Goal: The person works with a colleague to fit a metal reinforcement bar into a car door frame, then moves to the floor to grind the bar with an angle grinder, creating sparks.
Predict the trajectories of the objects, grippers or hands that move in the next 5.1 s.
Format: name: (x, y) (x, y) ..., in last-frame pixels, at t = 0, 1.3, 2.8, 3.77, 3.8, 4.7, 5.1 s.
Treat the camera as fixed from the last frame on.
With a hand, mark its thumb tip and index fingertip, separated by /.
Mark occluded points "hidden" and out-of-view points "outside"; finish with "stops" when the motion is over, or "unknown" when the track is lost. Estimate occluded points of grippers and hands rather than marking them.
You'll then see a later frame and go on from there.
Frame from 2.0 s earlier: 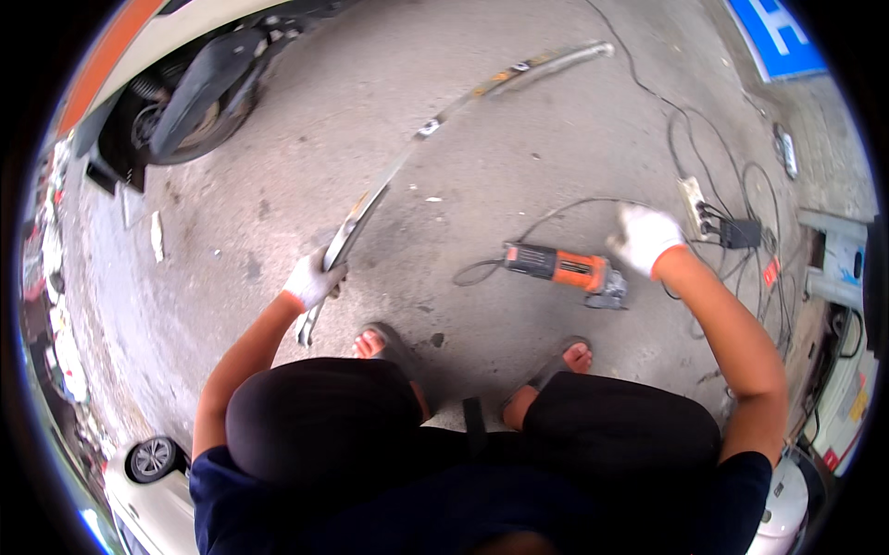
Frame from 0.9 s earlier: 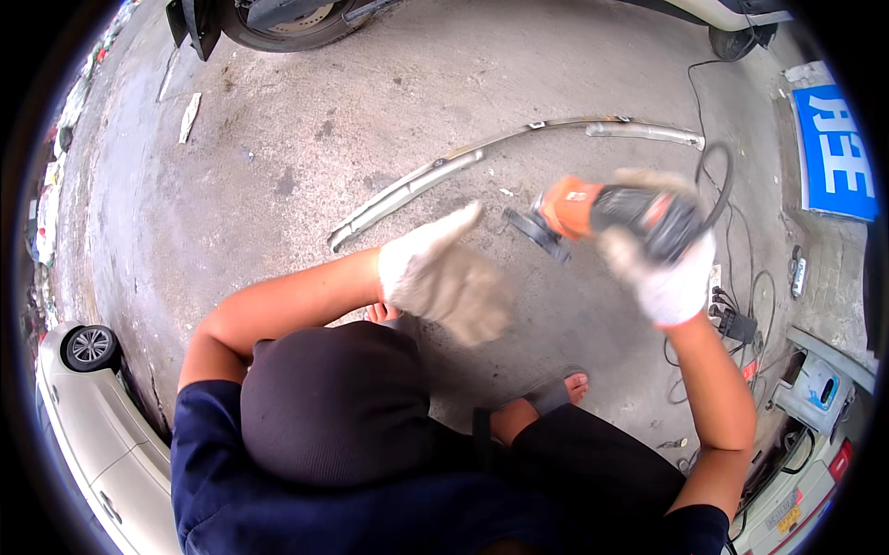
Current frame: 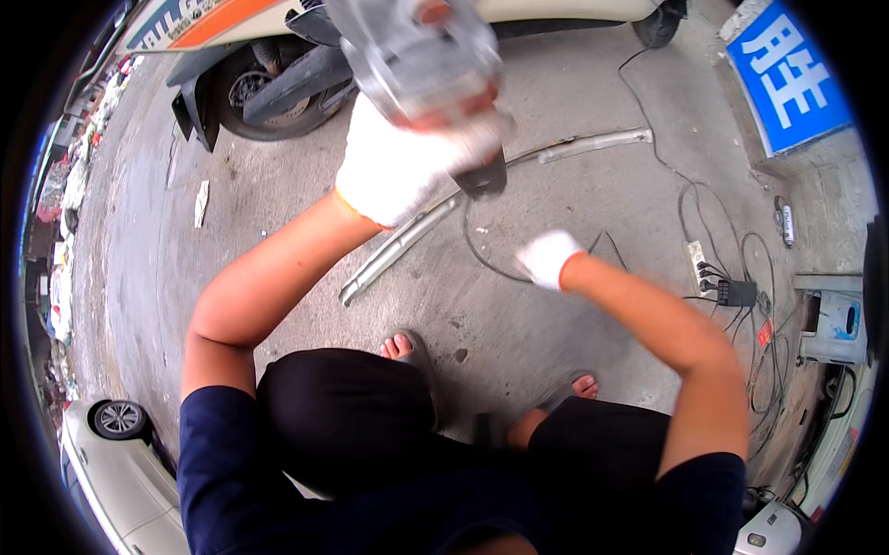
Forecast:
curved metal reinforcement bar: (517, 160) (517, 160) (433, 218) (445, 218) (445, 218) (439, 225) (436, 228)
orange and black angle grinder: (438, 104) (471, 203) (496, 239) (503, 238) (503, 238) (493, 236) (488, 239)
left hand: (494, 131)/(480, 83) (495, 197)/(489, 175) (377, 265)/(366, 262) (377, 269)/(368, 266) stops
right hand: (520, 269)/(532, 264) (463, 257)/(470, 238) (476, 263)/(503, 236) (481, 254)/(506, 238) (482, 254)/(505, 238) (471, 255)/(496, 236) (468, 258)/(491, 238)

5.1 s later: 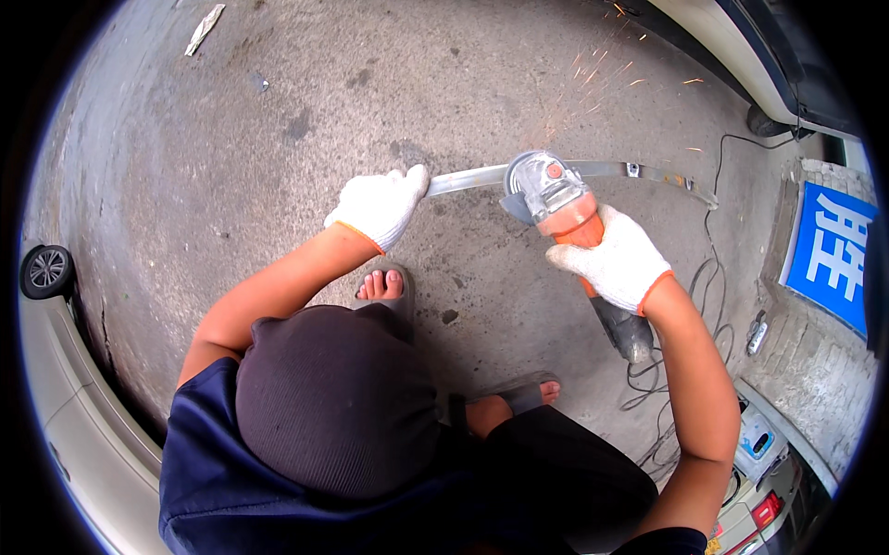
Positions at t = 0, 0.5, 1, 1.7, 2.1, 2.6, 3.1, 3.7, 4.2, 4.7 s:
curved metal reinforcement bar: (497, 173) (501, 173) (504, 177) (499, 179) (499, 178) (498, 176) (506, 173) (499, 178) (523, 164) (481, 173)
orange and black angle grinder: (582, 243) (586, 244) (587, 244) (581, 245) (582, 244) (581, 245) (587, 249) (585, 249) (574, 252) (543, 232)
left hand: (412, 193)/(407, 185) (412, 195)/(406, 187) (412, 199)/(406, 192) (412, 199)/(404, 189) (414, 200)/(405, 190) (414, 199)/(404, 189) (411, 198)/(402, 189) (412, 199)/(402, 190) (415, 198)/(400, 186) (432, 201)/(410, 188)
right hand: (555, 253)/(578, 238) (558, 255)/(582, 238) (558, 257)/(586, 237) (558, 258)/(585, 240) (559, 258)/(585, 238) (555, 258)/(582, 237) (564, 262)/(589, 241) (559, 261)/(585, 237) (551, 262)/(573, 243) (518, 237)/(539, 227)

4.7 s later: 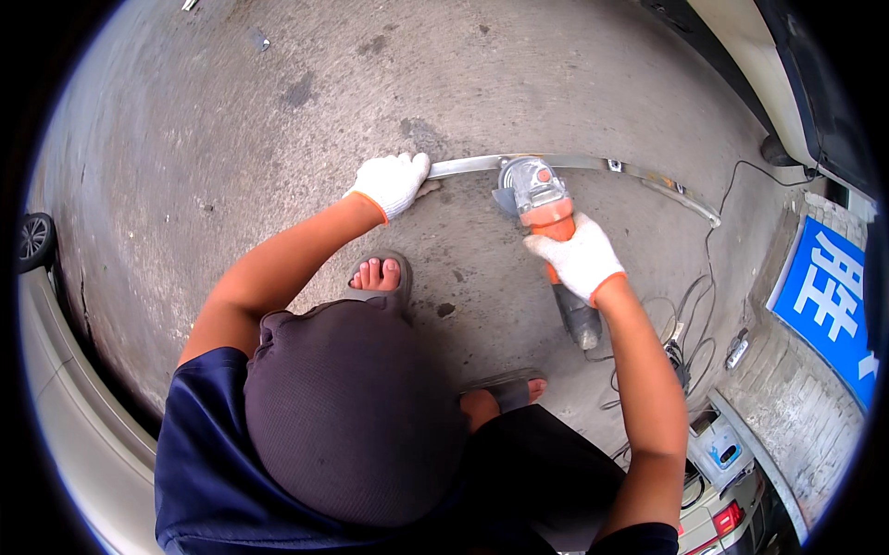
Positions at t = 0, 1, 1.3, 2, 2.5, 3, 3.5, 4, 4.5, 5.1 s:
orange and black angle grinder: (554, 237) (572, 185) (577, 168) (577, 168) (579, 169) (585, 147) (576, 171) (573, 170) (570, 170) (582, 161)
left hand: (436, 185)/(413, 168) (451, 172)/(429, 167) stops

